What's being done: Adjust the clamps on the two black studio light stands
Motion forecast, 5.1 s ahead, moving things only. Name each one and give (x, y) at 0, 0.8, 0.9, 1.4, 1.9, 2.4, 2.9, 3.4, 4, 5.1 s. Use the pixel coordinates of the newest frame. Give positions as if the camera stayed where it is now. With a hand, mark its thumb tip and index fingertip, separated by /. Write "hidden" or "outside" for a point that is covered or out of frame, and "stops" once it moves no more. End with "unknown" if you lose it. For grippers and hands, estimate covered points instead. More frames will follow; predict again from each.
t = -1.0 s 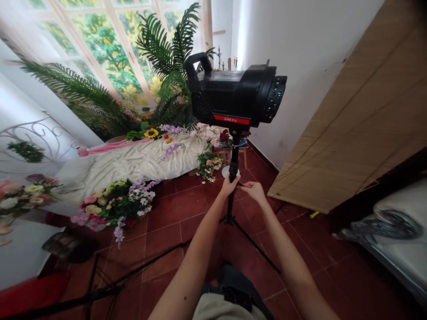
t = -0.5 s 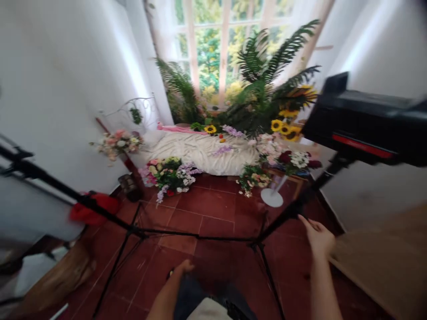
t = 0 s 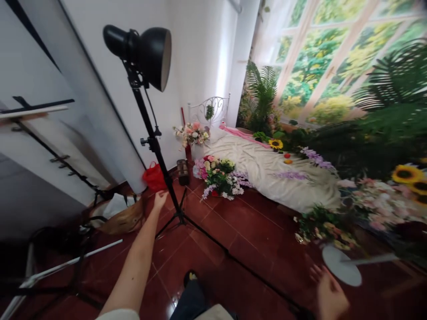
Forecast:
black light stand with dome reflector lamp: (151, 136) (156, 142) (155, 142) (155, 144) stops
right hand: (324, 273)/(323, 266) (190, 195)/(190, 198) (183, 190)/(183, 193) (168, 171)/(167, 174) (167, 169)/(167, 174) (169, 170)/(169, 173) (169, 172)/(169, 168) (172, 174)/(170, 172) (173, 177)/(170, 173) (172, 164)/(169, 167)

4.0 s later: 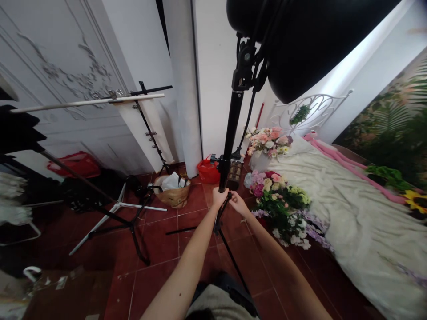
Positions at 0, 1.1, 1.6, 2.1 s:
black light stand with dome reflector lamp: (225, 158) (226, 159) (226, 159) (230, 135)
right hand: (230, 202)/(229, 194) (237, 188)/(231, 188) (218, 174)/(228, 163) unknown

